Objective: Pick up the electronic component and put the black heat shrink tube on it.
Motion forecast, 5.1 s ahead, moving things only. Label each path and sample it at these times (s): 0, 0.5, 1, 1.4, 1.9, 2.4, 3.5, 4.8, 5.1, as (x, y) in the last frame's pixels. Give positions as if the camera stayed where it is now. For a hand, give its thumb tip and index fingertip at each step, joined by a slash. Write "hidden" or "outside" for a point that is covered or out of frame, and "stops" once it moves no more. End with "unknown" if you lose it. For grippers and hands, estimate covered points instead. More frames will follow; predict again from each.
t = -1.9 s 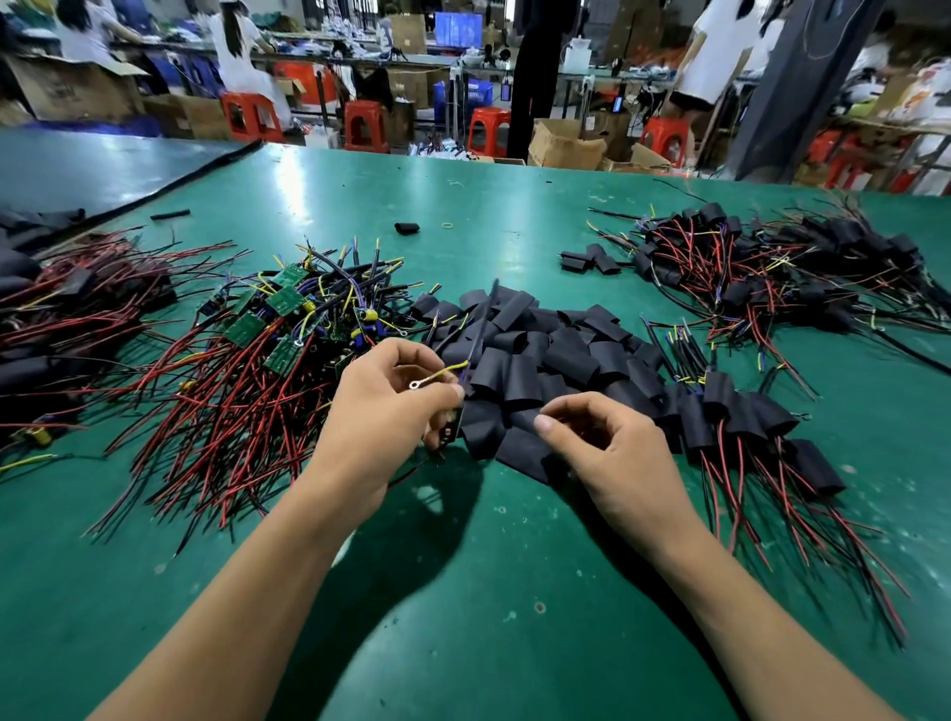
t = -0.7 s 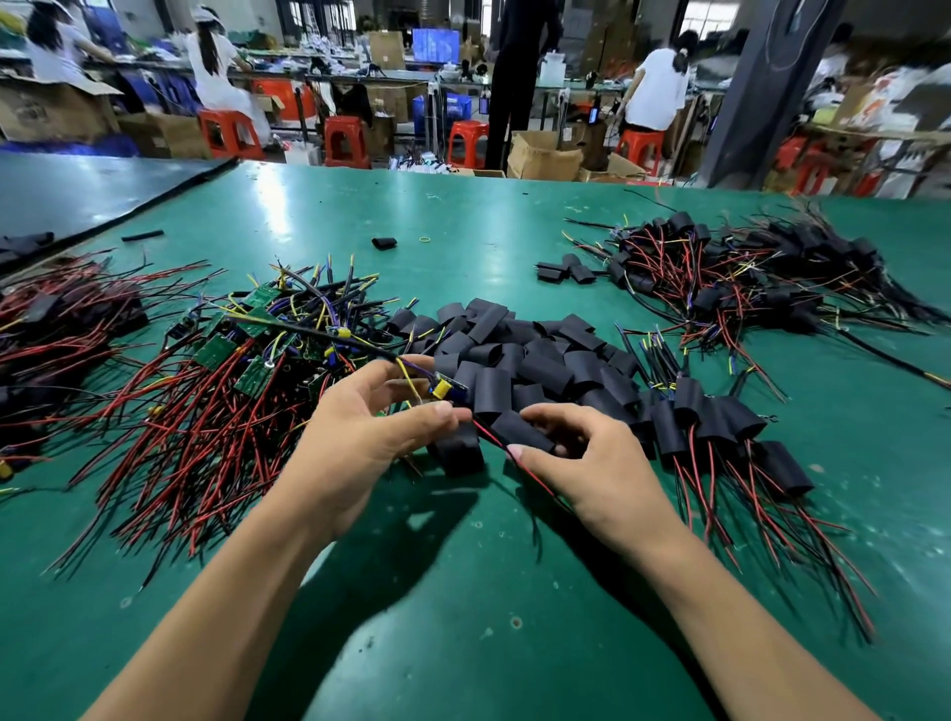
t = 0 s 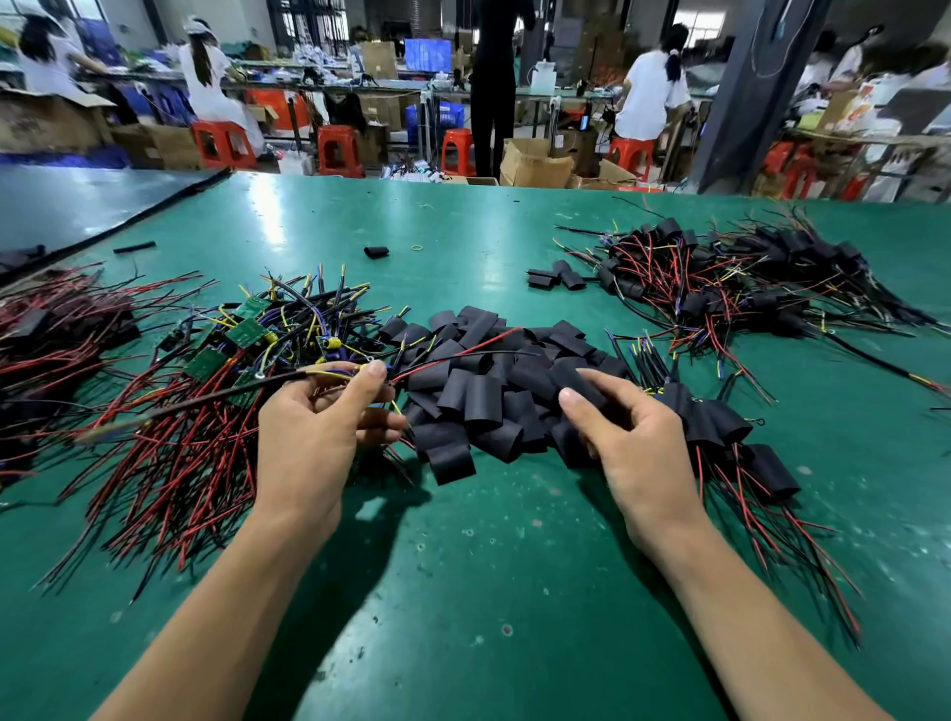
small circuit board with wires: (371, 384) (371, 383) (387, 377) (394, 377) (430, 394) (485, 406) (477, 395) (484, 408) (483, 420)
black heat shrink tube: (576, 387) (564, 386) (574, 384) (573, 382) (540, 392) (545, 398) (528, 396) (506, 409) (496, 421)
left hand: (378, 364)/(373, 374) (378, 365)/(373, 376) (395, 370)/(386, 372) (393, 375)/(390, 375) (429, 385)/(434, 395) (461, 410)/(484, 397) (461, 408)/(476, 398) (487, 427)/(481, 409) (464, 439)/(474, 422)
right hand: (562, 397)/(569, 376) (552, 397)/(563, 372) (560, 394)/(574, 368) (561, 394)/(572, 366) (543, 406)/(535, 387) (556, 397)/(536, 373) (537, 394)/(523, 398) (512, 408)/(489, 409) (484, 434)/(475, 415)

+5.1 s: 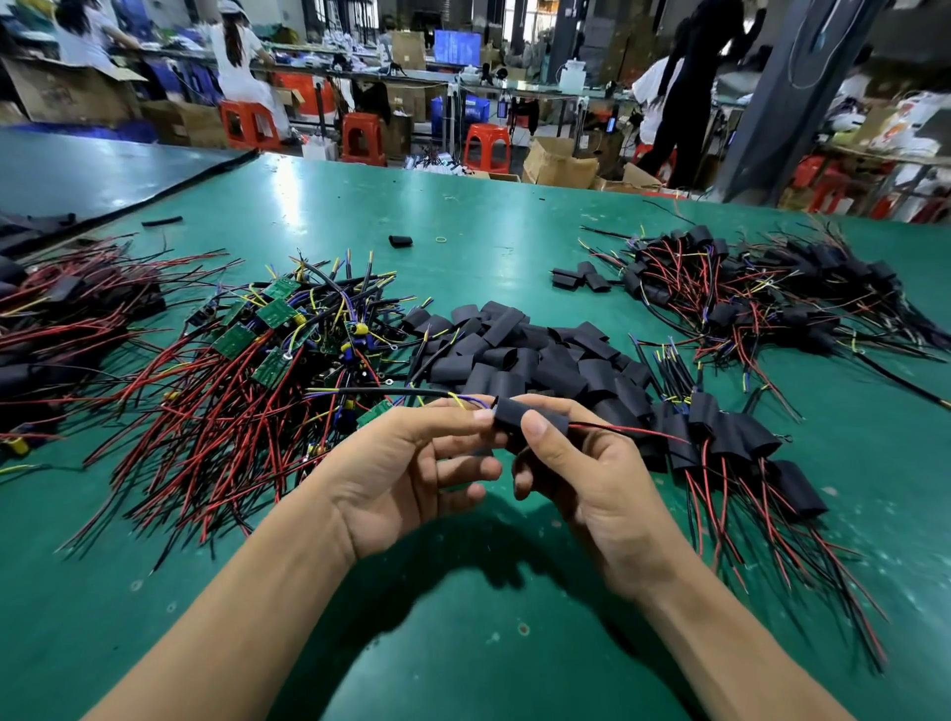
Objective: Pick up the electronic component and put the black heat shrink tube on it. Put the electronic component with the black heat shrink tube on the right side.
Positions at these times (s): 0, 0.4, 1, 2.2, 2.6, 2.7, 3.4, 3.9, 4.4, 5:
small circuit board with wires: (517, 416) (515, 435) (527, 426) (724, 410) (731, 432) stops
black heat shrink tube: (529, 418) (519, 436) (530, 428) (724, 410) (731, 432) stops
small circuit board with wires: hidden hidden hidden hidden (386, 413) (390, 416) (401, 335) (437, 386) (416, 383) (417, 381)
black heat shrink tube: (473, 457) (473, 457) (473, 457) (473, 457) (473, 457) (473, 457) (490, 473) (527, 449) (604, 387) (589, 397)
left hand: (496, 434)/(503, 417) (482, 461)/(493, 436) (497, 415)/(496, 407) (427, 405)/(421, 423) (403, 413)/(382, 402) (408, 413)/(383, 403) (397, 322)/(421, 321) (428, 383)/(432, 369) (400, 377)/(413, 362) (403, 376)/(416, 360)
right hand: (516, 431)/(505, 411) (510, 448)/(495, 425) (513, 446)/(513, 405) (740, 395)/(690, 398) (609, 392)/(600, 406) (549, 425)/(551, 428) (493, 489)/(485, 457) (525, 466)/(524, 443) (596, 404)/(607, 373) (586, 410)/(599, 375)

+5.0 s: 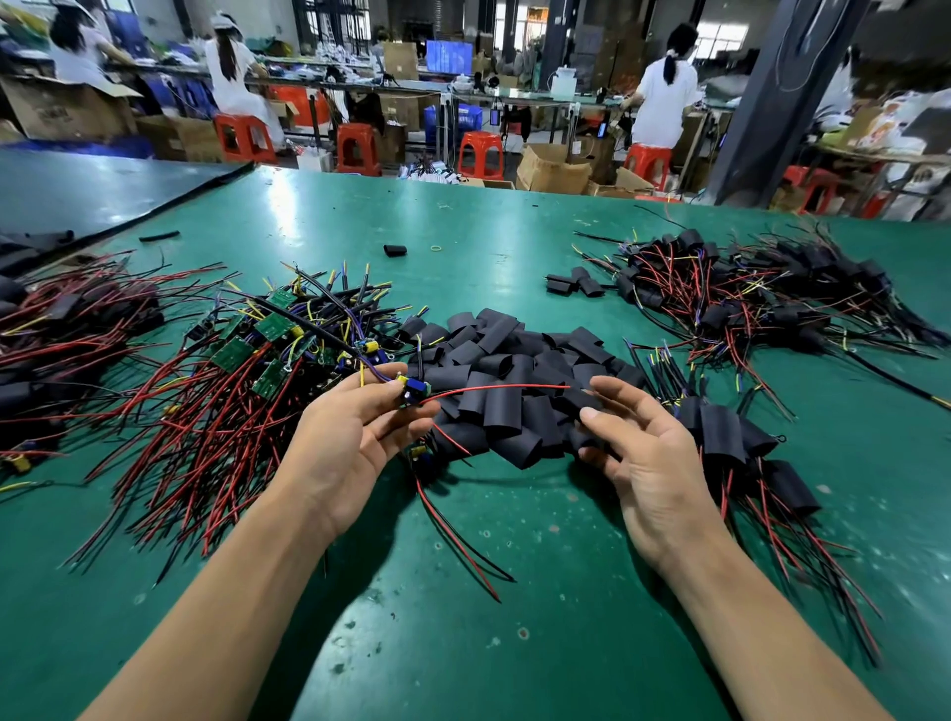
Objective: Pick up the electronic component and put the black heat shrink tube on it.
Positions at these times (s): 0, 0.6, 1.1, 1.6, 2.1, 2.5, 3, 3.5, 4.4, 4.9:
small circuit board with wires: (412, 391) (409, 390) (477, 397) (498, 407) (493, 392) (497, 396) (498, 399) (503, 405) (512, 410) (521, 409)
black heat shrink tube: (582, 403) (580, 396) (557, 394) (539, 407) (546, 394) (538, 401) (534, 401) (538, 409) (539, 411) (548, 410)
left hand: (398, 386)/(410, 370) (398, 384)/(408, 369) (476, 400)/(467, 391) (496, 406)/(480, 396) (489, 404)/(479, 385) (487, 403)/(492, 397) (490, 402)/(496, 398) (501, 418)/(489, 404) (513, 433)/(494, 416) (519, 433)/(510, 414)
right hand: (579, 416)/(591, 380) (588, 412)/(578, 377) (565, 414)/(569, 378) (556, 412)/(541, 382) (548, 410)/(546, 390) (531, 418)/(537, 398) (539, 423)/(527, 403) (524, 429)/(533, 401) (530, 417)/(527, 408) (544, 414)/(542, 415)

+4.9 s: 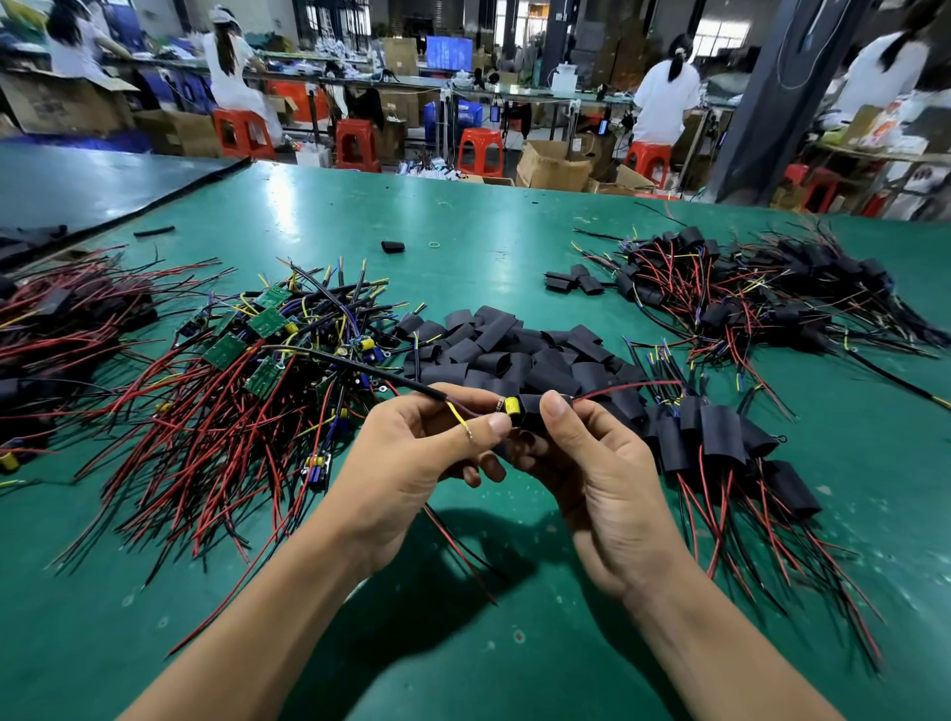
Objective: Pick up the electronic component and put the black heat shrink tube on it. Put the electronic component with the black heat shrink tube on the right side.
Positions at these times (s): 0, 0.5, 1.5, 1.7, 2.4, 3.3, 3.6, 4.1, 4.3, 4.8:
small circuit board with wires: (517, 407) (517, 408) (504, 416) (506, 416) (489, 423) (498, 431) (617, 386) (699, 393) stops
black heat shrink tube: (544, 409) (538, 407) (513, 413) (513, 413) (495, 423) (504, 431) (617, 386) (699, 393) stops
small circuit board with wires: hidden hidden hidden hidden hidden hidden (419, 454) (415, 448) (416, 450) (446, 426)
left hand: (514, 432)/(505, 413) (506, 425)/(508, 412) (508, 432)/(492, 417) (509, 441)/(488, 423) (476, 415)/(468, 406) (482, 425)/(482, 417) (434, 405)/(433, 404) (442, 448)/(417, 433) (427, 439)/(414, 436) (456, 430)/(465, 422)
right hand: (540, 413)/(538, 414) (530, 423)/(531, 397) (535, 398)/(476, 420) (537, 398)/(478, 418) (503, 437)/(495, 404) (500, 433)/(484, 448) (612, 375)/(586, 389) (646, 380)/(607, 407) (518, 449)/(520, 438) (502, 481)/(520, 477)

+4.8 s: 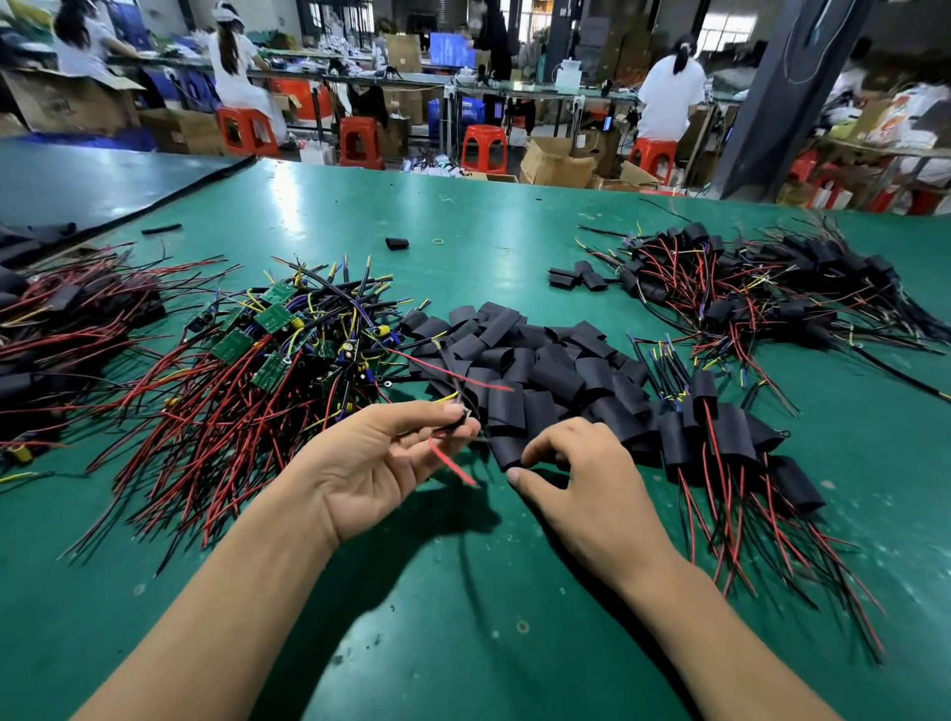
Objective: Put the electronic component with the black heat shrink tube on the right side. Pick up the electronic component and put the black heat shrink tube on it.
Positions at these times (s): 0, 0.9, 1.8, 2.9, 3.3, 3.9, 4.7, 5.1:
small circuit board with wires: (452, 419) (443, 389) (397, 377) (479, 379) (489, 381) (499, 390) (513, 403) (513, 405)
black heat shrink tube: (513, 452) (518, 460) (582, 387) (566, 376) (547, 382) (538, 389) (526, 399) (525, 407)
left hand: (461, 424)/(470, 416) (445, 390)/(431, 368) (393, 369)/(384, 361) (472, 393)/(459, 378) (478, 391)/(462, 379) (491, 403)/(480, 391) (492, 414)/(483, 393) (499, 399)/(513, 410)
right hand: (507, 474)/(525, 471) (518, 480)/(525, 461) (583, 410)/(614, 381) (591, 398)/(576, 374) (566, 394)/(564, 361) (553, 406)/(568, 360) (542, 410)/(553, 368) (539, 395)/(501, 405)

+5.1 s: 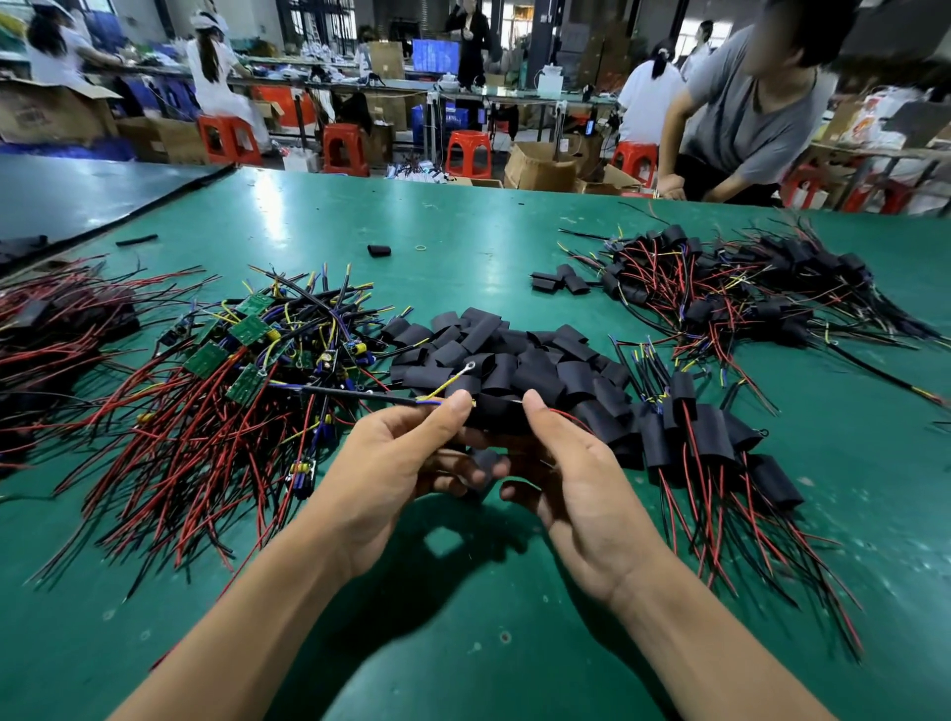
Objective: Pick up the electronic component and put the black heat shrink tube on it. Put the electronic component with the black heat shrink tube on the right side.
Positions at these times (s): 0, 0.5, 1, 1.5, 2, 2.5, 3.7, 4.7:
small circuit board with wires: (490, 413) (503, 427) (504, 426) (511, 426) (512, 418) (510, 423) (532, 396) (642, 399)
black heat shrink tube: (504, 415) (510, 427) (513, 426) (525, 427) (527, 419) (513, 423) (535, 396) (642, 399)
left hand: (477, 408)/(492, 418) (497, 425)/(500, 415) (486, 426)/(494, 418) (500, 424)/(498, 422) (480, 410)/(486, 420) (476, 411)/(471, 422) (459, 396)/(478, 405) (354, 401)/(302, 342)
right hand: (517, 402)/(481, 413) (510, 412)/(473, 419) (515, 398)/(477, 436) (503, 409)/(479, 427) (516, 404)/(499, 406) (481, 452)/(491, 405) (545, 388)/(511, 402) (667, 391)/(630, 400)

